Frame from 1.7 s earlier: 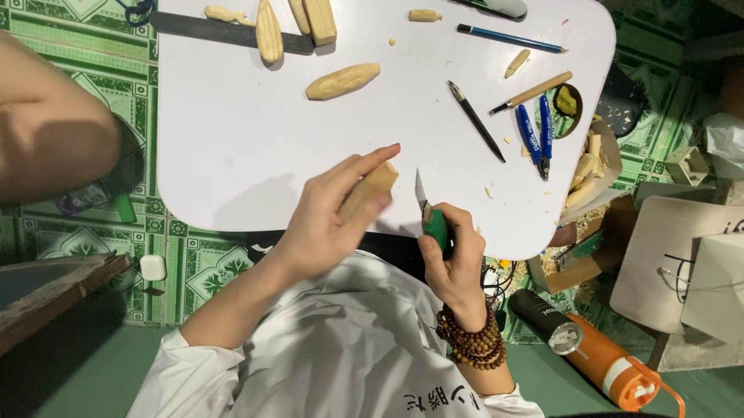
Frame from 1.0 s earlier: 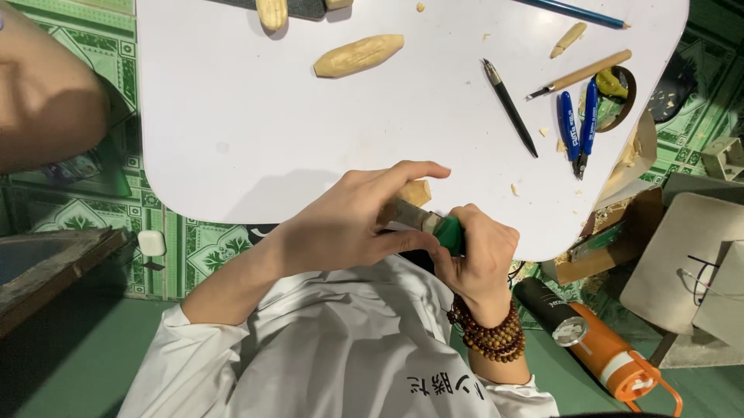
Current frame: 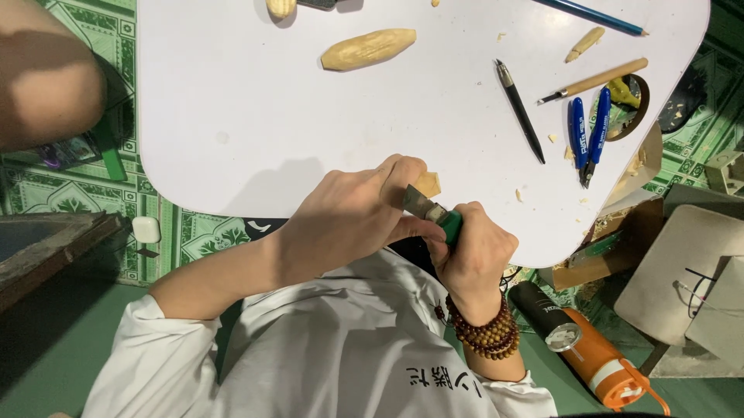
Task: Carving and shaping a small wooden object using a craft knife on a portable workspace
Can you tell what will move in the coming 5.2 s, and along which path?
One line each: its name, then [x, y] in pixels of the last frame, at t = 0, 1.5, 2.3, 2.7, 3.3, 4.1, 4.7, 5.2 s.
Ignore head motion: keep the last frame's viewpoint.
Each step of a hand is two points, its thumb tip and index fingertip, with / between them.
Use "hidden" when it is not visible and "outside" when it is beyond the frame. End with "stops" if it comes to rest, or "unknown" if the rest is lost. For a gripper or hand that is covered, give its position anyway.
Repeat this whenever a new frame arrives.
wooden carving blank with a flat end: [421, 187] [418, 187] [400, 174] [414, 180] [409, 173] [411, 186] [387, 149] [376, 151]
green-handled utility knife: [443, 218] [439, 208] [459, 204] [436, 208] [442, 197] [460, 210] [441, 196] [404, 184]
left hand: [444, 237]/[406, 188] [441, 230]/[406, 195] [448, 219]/[392, 179] [438, 227]/[411, 181] [442, 214]/[394, 183] [423, 200]/[420, 177] [400, 157]/[395, 129] [383, 158]/[372, 133]
right hand: [435, 238]/[455, 219] [431, 222]/[456, 205] [449, 224]/[458, 207] [431, 220]/[439, 207] [432, 210]/[459, 203] [473, 232]/[429, 207] [431, 214]/[439, 179] [402, 208]/[420, 156]

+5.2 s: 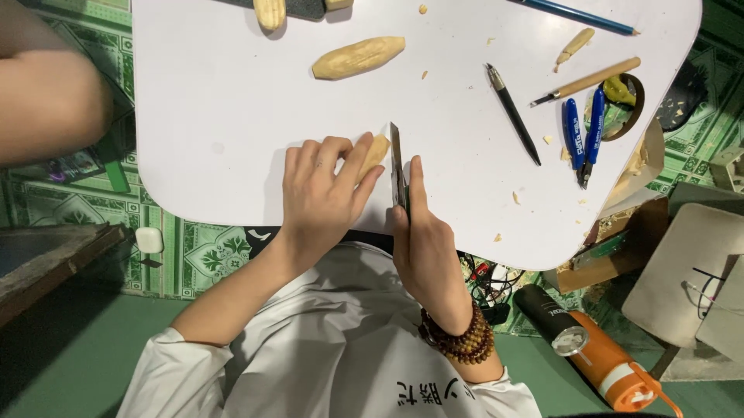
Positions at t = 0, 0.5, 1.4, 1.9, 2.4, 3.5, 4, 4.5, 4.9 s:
wooden carving blank with a flat end: [372, 156] [429, 137] [327, 132] [387, 177] [387, 178] [412, 183] [521, 197] [563, 219] [583, 169]
green-handled utility knife: [401, 188] [492, 217] [427, 157] [418, 216] [406, 209] [426, 224] [519, 241] [585, 252] [598, 202]
blue-handled cutters: [584, 136] [584, 136] [584, 136] [584, 136] [584, 136] [584, 136] [584, 136] [585, 137] [492, 90]
black pen-style craft knife: [514, 114] [514, 114] [514, 114] [514, 114] [514, 114] [514, 114] [514, 114] [514, 114] [443, 106]
wooden-handled chisel: [588, 80] [588, 80] [588, 80] [588, 80] [588, 80] [588, 80] [588, 80] [588, 77] [498, 41]
left hand: [380, 163]/[368, 138] [425, 150]/[428, 123] [333, 136]/[331, 107] [391, 183]/[385, 165] [390, 186]/[385, 164] [414, 190]/[411, 172] [520, 206]/[521, 188] [591, 174]/[615, 147] [568, 170]/[581, 120]
right hand: [400, 212]/[417, 160] [479, 237]/[488, 206] [422, 189]/[437, 119] [417, 241]/[434, 189] [405, 241]/[418, 188] [421, 255]/[439, 203] [509, 262]/[524, 240] [571, 265]/[597, 250] [585, 217]/[620, 192]

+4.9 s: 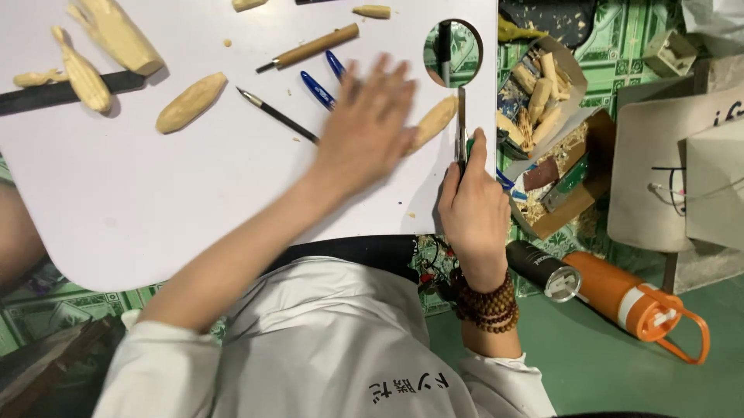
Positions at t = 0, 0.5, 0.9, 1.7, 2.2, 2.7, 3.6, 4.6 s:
wooden carving blank with a flat end: [431, 123] [450, 79] stops
green-handled utility knife: [464, 147] [467, 108] [459, 84] [451, 78] stops
black pen-style craft knife: [281, 117] [298, 103] stops
left hand: [421, 129]/[415, 81] [450, 95]/[437, 66] [449, 95]/[439, 62] [445, 93]/[441, 63] stops
right hand: [456, 165]/[481, 131] [465, 138]/[489, 91] [455, 101]/[482, 64] [447, 94]/[477, 69] [456, 121]/[479, 80] [441, 112]/[467, 83] [441, 104]/[475, 73] [444, 100]/[474, 72]

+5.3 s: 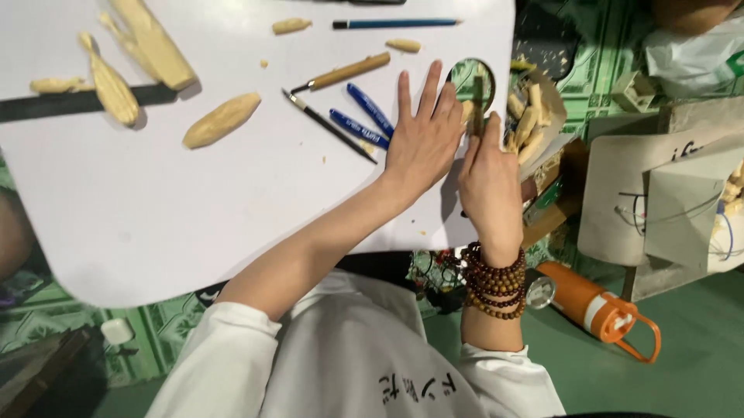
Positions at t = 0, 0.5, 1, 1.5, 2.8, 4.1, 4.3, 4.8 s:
wooden carving blank with a flat end: [466, 111] [465, 112] [489, 109] [396, 228] [334, 215] [356, 236] [354, 232] [316, 203]
green-handled utility knife: [478, 116] [476, 123] [509, 164] [430, 260] [419, 223] [414, 235] [414, 231] [383, 200]
left hand: [459, 128]/[457, 101] [463, 130]/[453, 104] [481, 120]/[497, 104] [417, 282]/[425, 214] [359, 228]/[353, 221] [393, 284]/[358, 229] [390, 275]/[350, 219] [358, 227]/[318, 214]
right hand: [475, 136]/[494, 111] [462, 150]/[476, 127] [490, 178]/[513, 134] [421, 253]/[442, 225] [411, 235]/[421, 188] [409, 235]/[419, 221] [405, 231]/[424, 228] [390, 179]/[392, 199]

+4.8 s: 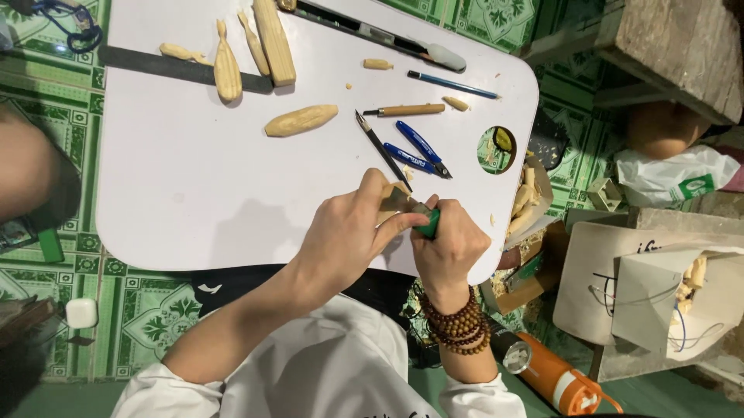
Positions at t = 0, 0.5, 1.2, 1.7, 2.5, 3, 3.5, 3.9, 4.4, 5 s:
wooden carving blank with a flat end: [392, 194] [365, 202] [379, 206] [357, 198] [369, 206] [354, 205] [337, 186] [337, 187] [344, 189] [346, 192]
green-handled utility knife: [424, 216] [412, 230] [407, 232] [405, 226] [393, 225] [422, 197] [372, 221] [361, 217] [358, 208] [359, 209]
left hand: [425, 219]/[388, 205] [406, 249]/[386, 205] [404, 241]/[374, 211] [395, 238]/[363, 189] [396, 236]/[360, 205] [379, 213]/[360, 203] [337, 193]/[337, 174] [339, 193]/[333, 181] [338, 195]/[335, 182] [333, 197]/[340, 183]
right hand: [435, 199]/[432, 217] [394, 245]/[404, 226] [382, 234]/[416, 229] [383, 232]/[401, 220] [403, 198]/[397, 224] [405, 180]/[415, 198] [366, 234]/[376, 195] [361, 230]/[362, 203] [357, 221]/[364, 207] [356, 221]/[369, 216]

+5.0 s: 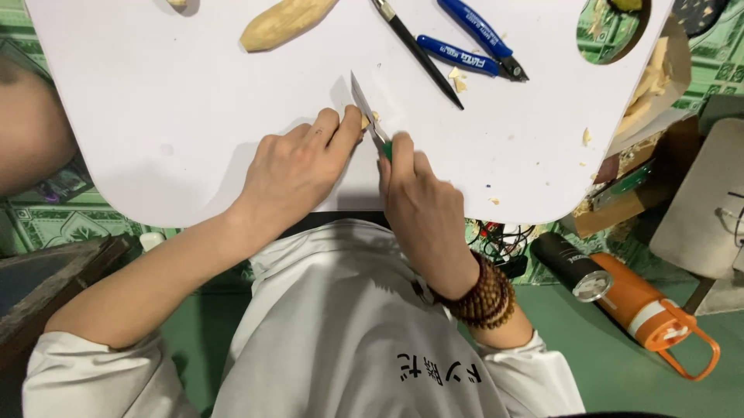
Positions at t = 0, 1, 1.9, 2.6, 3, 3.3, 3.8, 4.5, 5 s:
wooden carving blank with a flat end: [362, 122] [360, 127] [368, 120] [360, 115] [356, 108] [356, 113] [367, 116] [402, 200] [388, 227]
green-handled utility knife: [384, 142] [386, 159] [386, 141] [388, 147] [382, 136] [384, 149] [395, 118] [487, 201] [450, 214]
left hand: [344, 130]/[352, 109] [335, 135]/[349, 113] [353, 128]/[350, 108] [359, 130]/[347, 102] [357, 122]/[345, 98] [359, 123]/[341, 101] [356, 132]/[358, 104] [416, 220]/[415, 154] [446, 275]/[436, 183]
right hand: [379, 160]/[398, 149] [385, 173]/[406, 172] [387, 157]/[405, 158] [385, 162]/[407, 164] [405, 155]/[407, 151] [406, 162]/[409, 157] [395, 141]/[412, 130] [466, 210]/[487, 183] [434, 244]/[446, 177]

